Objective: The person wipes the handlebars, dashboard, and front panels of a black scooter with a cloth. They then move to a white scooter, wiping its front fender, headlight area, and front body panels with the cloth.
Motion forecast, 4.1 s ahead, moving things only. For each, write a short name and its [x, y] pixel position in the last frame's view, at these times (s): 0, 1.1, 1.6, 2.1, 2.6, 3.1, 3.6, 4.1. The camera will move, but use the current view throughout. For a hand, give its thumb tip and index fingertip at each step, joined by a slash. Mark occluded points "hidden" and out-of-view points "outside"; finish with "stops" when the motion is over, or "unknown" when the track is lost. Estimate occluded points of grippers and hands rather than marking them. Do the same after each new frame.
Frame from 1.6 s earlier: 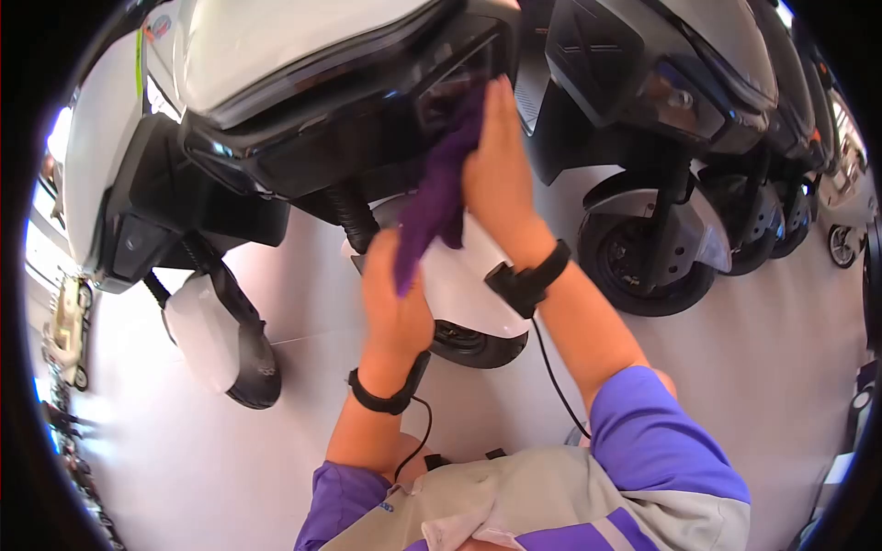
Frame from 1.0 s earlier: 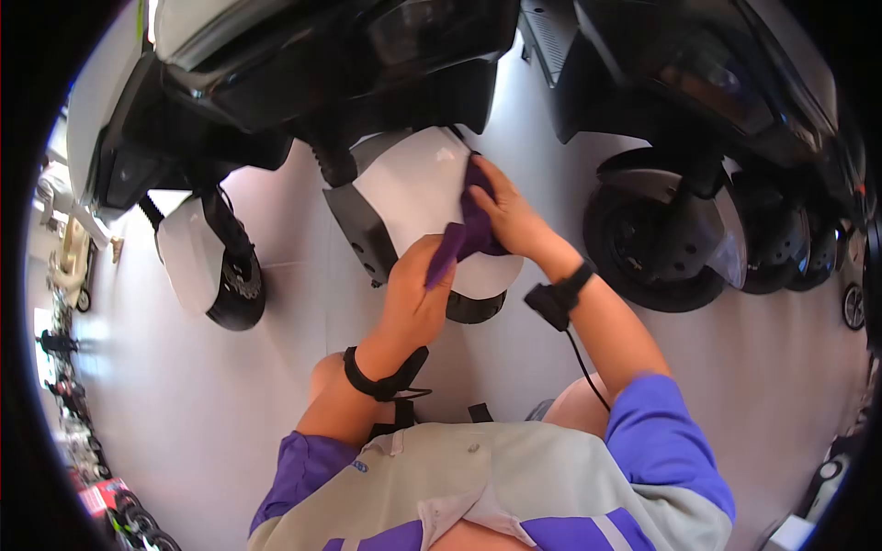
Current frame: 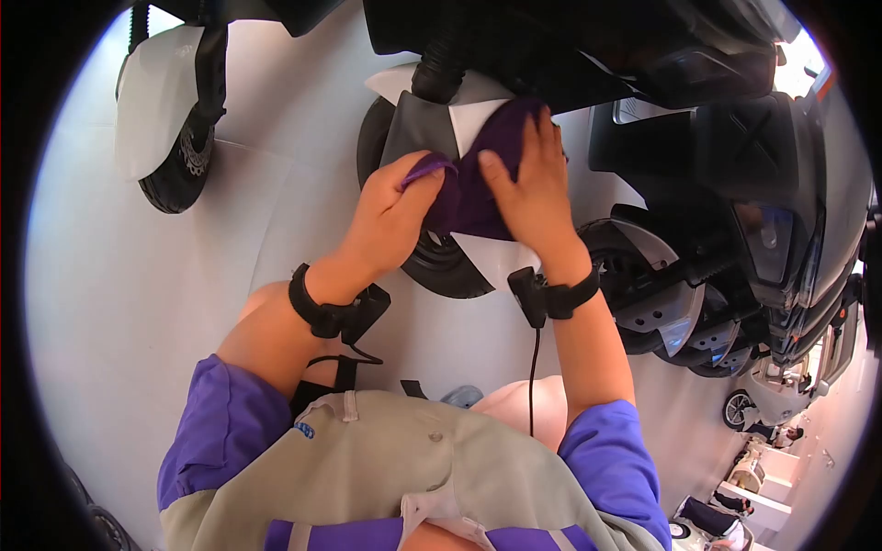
purple cleaning cloth: [480, 179] [477, 167] [462, 281] [404, 153] [455, 177] [512, 231] [569, 236] hidden
left hand: [437, 173]/[444, 182] [458, 251]/[452, 237] [427, 289]/[417, 283] [374, 149]/[369, 158] [423, 172]/[420, 160] [472, 204]/[482, 209] [561, 260]/[556, 249] unknown
right hand: [483, 159]/[527, 114] [459, 215]/[459, 151] [471, 301]/[456, 290] [421, 192]/[405, 155] [486, 197]/[482, 152] [518, 226]/[560, 188] [558, 249]/[566, 233] unknown

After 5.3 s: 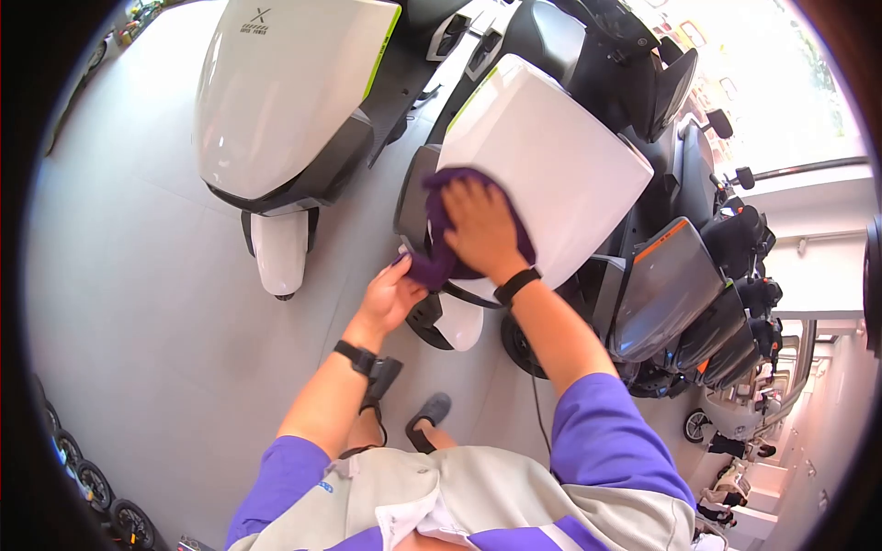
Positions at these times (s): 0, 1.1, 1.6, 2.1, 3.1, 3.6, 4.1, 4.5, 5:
purple cleaning cloth: [452, 223] [502, 62] [544, 76] [617, 156] [580, 277] [611, 243] [642, 164] [630, 163] [617, 185]
left hand: [405, 257]/[419, 257] [463, 29]/[464, 46] [526, 80]/[529, 57] [591, 163]/[611, 144] [568, 287]/[582, 276] [602, 260]/[615, 247] [605, 188]/[621, 158] [615, 187]/[632, 158] [566, 229]/[581, 201]
right hand: [448, 233]/[447, 190] [508, 94]/[516, 63] [522, 102]/[555, 80] [582, 162]/[620, 160] [563, 277]/[572, 270] [597, 244]/[601, 233] [623, 171]/[655, 161] [644, 157]/[657, 156] [604, 186]/[632, 182]

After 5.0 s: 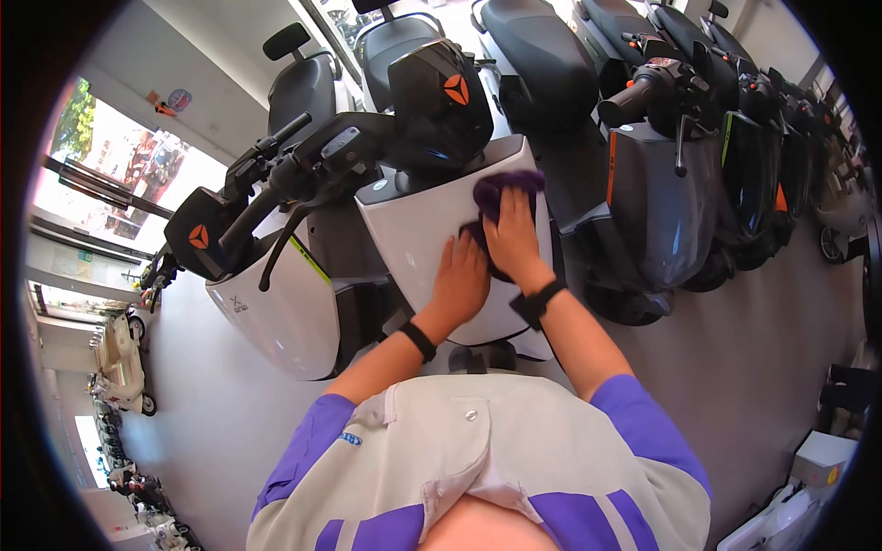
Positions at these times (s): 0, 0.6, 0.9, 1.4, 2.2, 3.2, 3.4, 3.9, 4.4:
purple cleaning cloth: [496, 204] [500, 204] [493, 176] [400, 215] [388, 228] [329, 206] [333, 207] [311, 192] [225, 244]
left hand: [486, 275]/[479, 247] [486, 271]/[479, 241] [500, 228]/[487, 195] [411, 259]/[386, 234] [395, 257]/[377, 224] [317, 216]/[290, 200] [288, 214]/[275, 209] [289, 227]/[287, 219] [212, 251]/[212, 246]
right hand: [485, 218]/[506, 186] [491, 225]/[510, 193] [487, 167]/[494, 146] [409, 244]/[405, 206] [400, 252]/[387, 230] [325, 138]/[335, 92] [321, 124]/[334, 113] [290, 138]/[309, 126] [219, 225]/[218, 214]

